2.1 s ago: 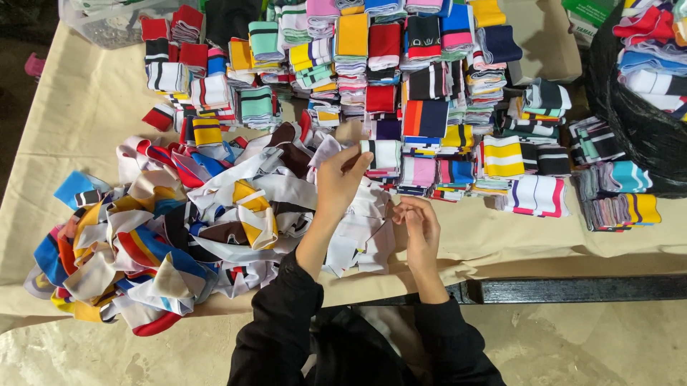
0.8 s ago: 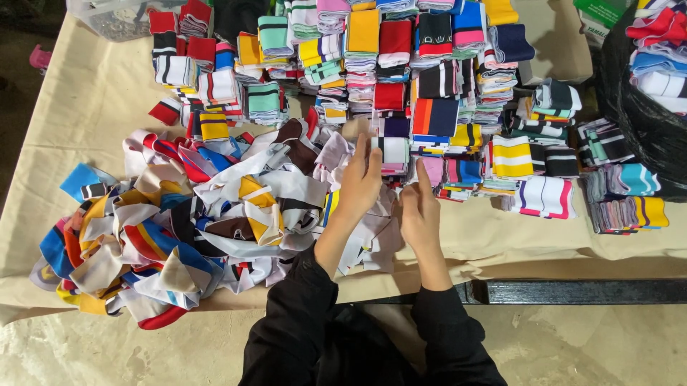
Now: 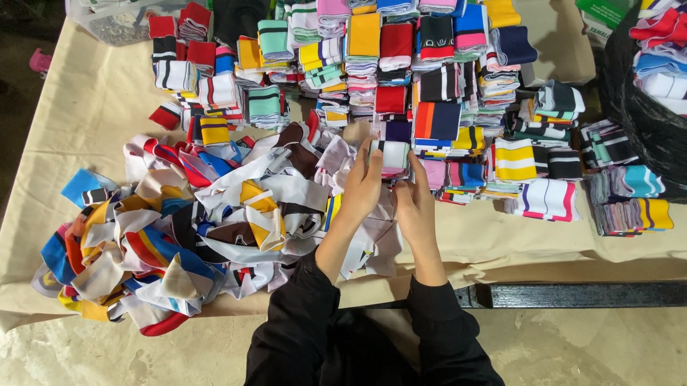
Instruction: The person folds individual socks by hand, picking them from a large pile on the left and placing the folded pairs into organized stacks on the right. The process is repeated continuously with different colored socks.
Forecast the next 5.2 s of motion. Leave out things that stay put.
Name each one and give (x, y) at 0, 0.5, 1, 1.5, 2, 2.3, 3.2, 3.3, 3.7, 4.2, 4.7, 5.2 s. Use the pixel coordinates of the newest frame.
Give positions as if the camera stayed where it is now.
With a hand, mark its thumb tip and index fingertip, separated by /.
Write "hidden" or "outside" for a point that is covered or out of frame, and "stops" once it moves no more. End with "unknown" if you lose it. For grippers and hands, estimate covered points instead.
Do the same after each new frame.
black sock with white reverse: hidden hidden hidden hidden (329, 179) (329, 179) (335, 197) (335, 199) (335, 200) (319, 202) (302, 190) (301, 192)
left hand: (380, 147)/(374, 134) (386, 149)/(375, 133) (388, 144)/(372, 134) (383, 147)/(368, 137) (318, 163)/(317, 138) (309, 173)/(304, 153) (332, 183)/(320, 165) (335, 184)/(326, 161) (334, 183)/(331, 160) (295, 172)/(281, 153) (280, 171)/(267, 149) (269, 169)/(294, 146)
right hand: (402, 183)/(411, 150) (404, 183)/(412, 151) (400, 190)/(413, 160) (402, 190)/(418, 157) (383, 197)/(373, 186) (381, 202)/(369, 196) (347, 208)/(357, 182) (358, 201)/(355, 200) (359, 210)/(357, 195) (346, 220)/(351, 185) (340, 207)/(339, 189) (374, 188)/(371, 184)

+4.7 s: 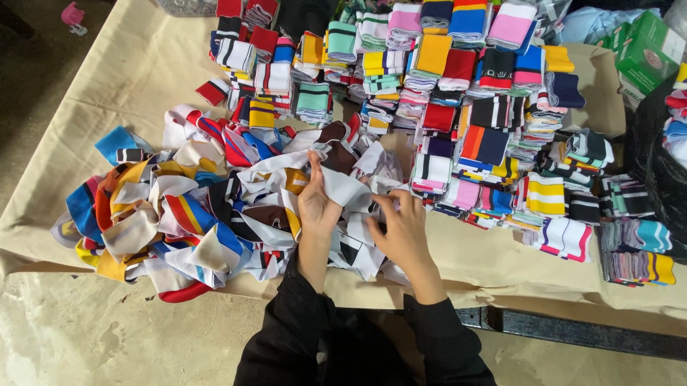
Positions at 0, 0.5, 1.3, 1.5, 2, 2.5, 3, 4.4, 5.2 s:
black sock with white reverse: (350, 195) (351, 197) (378, 210) (380, 210) (389, 196) (390, 196) (396, 197) (403, 205) (418, 194)
left hand: (321, 172)/(312, 149) (309, 169)/(337, 151) (348, 168)/(347, 159) (359, 171)/(358, 170) (363, 178)/(359, 178) (381, 191)/(384, 182) (391, 196)/(390, 178) (388, 202)/(385, 181) (394, 164)/(390, 142)
right hand: (370, 218)/(373, 201) (412, 206)/(409, 201) (406, 240)/(403, 223) (404, 239)/(401, 232) (420, 221)/(429, 221) (405, 192)/(398, 191) (409, 205)/(412, 182) (413, 203)/(408, 212) (394, 239)/(391, 239)

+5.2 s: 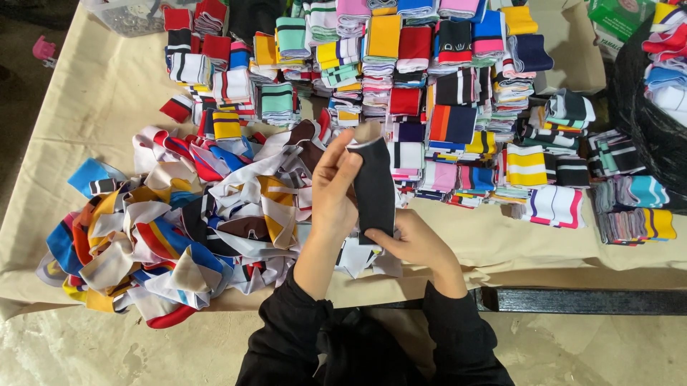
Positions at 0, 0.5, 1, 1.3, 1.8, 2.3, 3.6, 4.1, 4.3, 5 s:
black sock with white reverse: (375, 190) (386, 220) (386, 212) (386, 222) (385, 221) (384, 221) (378, 214) (380, 218) (385, 215) (389, 224)
left hand: (356, 159)/(350, 137) (390, 196)/(388, 171) (387, 201)/(374, 165) (384, 199)/(375, 174) (373, 198)/(381, 187) (370, 197)/(383, 199) (368, 194)/(373, 191) (372, 199)/(377, 196) (386, 207)/(384, 194) (381, 206)/(384, 195)
right hand: (372, 233)/(368, 234) (402, 217)/(400, 198) (397, 198)/(390, 194) (400, 199)/(390, 203) (403, 195)/(391, 198) (407, 193)/(393, 197) (398, 205)/(390, 177) (389, 207)/(382, 199) (398, 202)/(389, 201) (411, 205)/(395, 208)

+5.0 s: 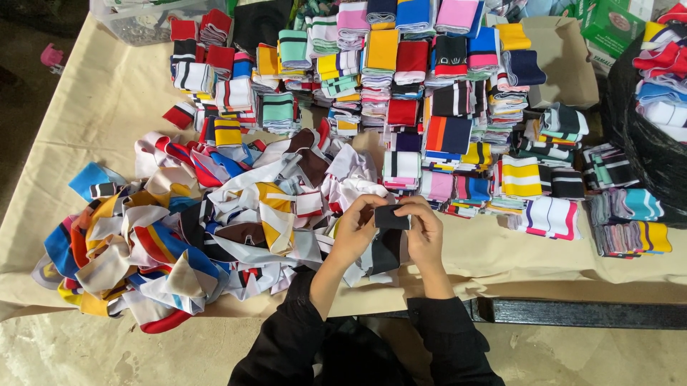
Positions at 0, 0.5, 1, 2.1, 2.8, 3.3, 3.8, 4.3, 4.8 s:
left hand: (382, 213)/(385, 203) (391, 199)/(380, 197) (383, 210)/(385, 200) (393, 226)/(391, 231) (381, 211)/(388, 213) (393, 214)/(388, 201) (383, 209)/(387, 206) (375, 203)/(381, 199) (382, 207)/(382, 200)
right hand: (411, 212)/(395, 215) (412, 212)/(394, 217) (391, 224)/(398, 186) (410, 207)/(407, 205) (410, 204)/(405, 199) (410, 203)/(407, 199) (397, 210)/(400, 199) (400, 211)/(396, 213) (402, 225)/(404, 192)

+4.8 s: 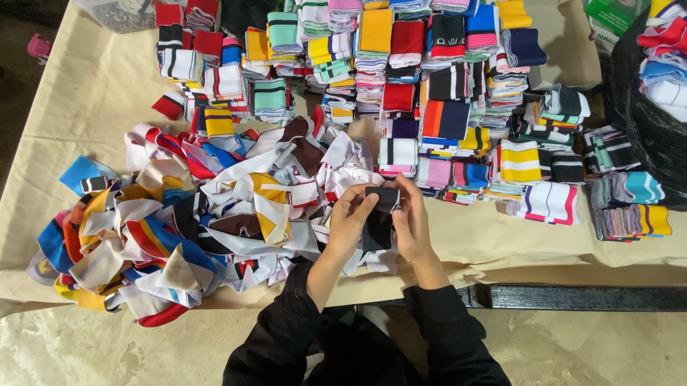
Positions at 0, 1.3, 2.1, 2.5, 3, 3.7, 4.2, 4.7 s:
black sock with white reverse: (379, 212) (388, 208) (379, 200) (375, 196) (385, 199) (386, 195) (393, 197) (436, 170)
left hand: (378, 193)/(378, 185) (390, 200)/(386, 180) (372, 198)/(381, 185) (370, 192)/(369, 168) (372, 192)/(380, 179) (379, 195)/(373, 176) (387, 193)/(386, 182) (377, 195)/(378, 180)
right hand: (398, 210)/(399, 177) (398, 194)/(385, 195) (391, 202)/(384, 182) (385, 200)/(381, 198) (400, 194)/(393, 191) (398, 199)/(406, 183) (404, 199)/(414, 176) (446, 172)/(450, 167)

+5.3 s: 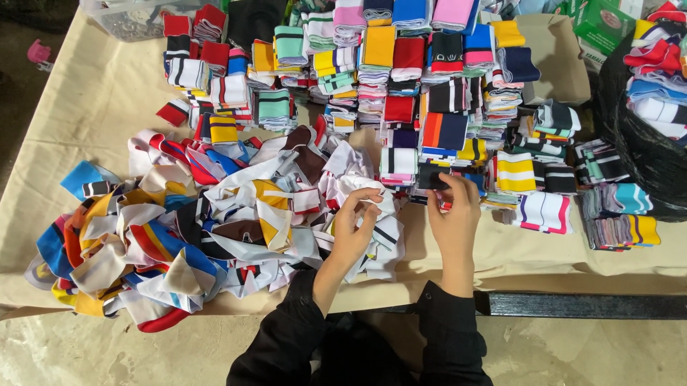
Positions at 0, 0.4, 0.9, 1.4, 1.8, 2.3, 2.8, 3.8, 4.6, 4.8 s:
red and white sock: (305, 200) (305, 200) (305, 200) (328, 195) (349, 198) (335, 192) (333, 204) (349, 218) (357, 212) (357, 212)
left hand: (374, 206)/(379, 190) (373, 206)/(378, 190) (345, 200)/(344, 182) (337, 189)/(324, 173) (347, 189)/(342, 179) (328, 187)/(321, 178) (315, 191)/(311, 176) (362, 202)/(350, 194) (374, 210)/(367, 193) (373, 208)/(363, 190)
right hand: (431, 191)/(441, 176) (431, 187)/(437, 177) (399, 193)/(393, 191) (375, 215)/(361, 209) (364, 216)/(367, 193) (364, 215)/(358, 208) (359, 215)/(360, 216) (372, 220)/(365, 214) (386, 207)/(387, 211) (380, 208)/(385, 212)

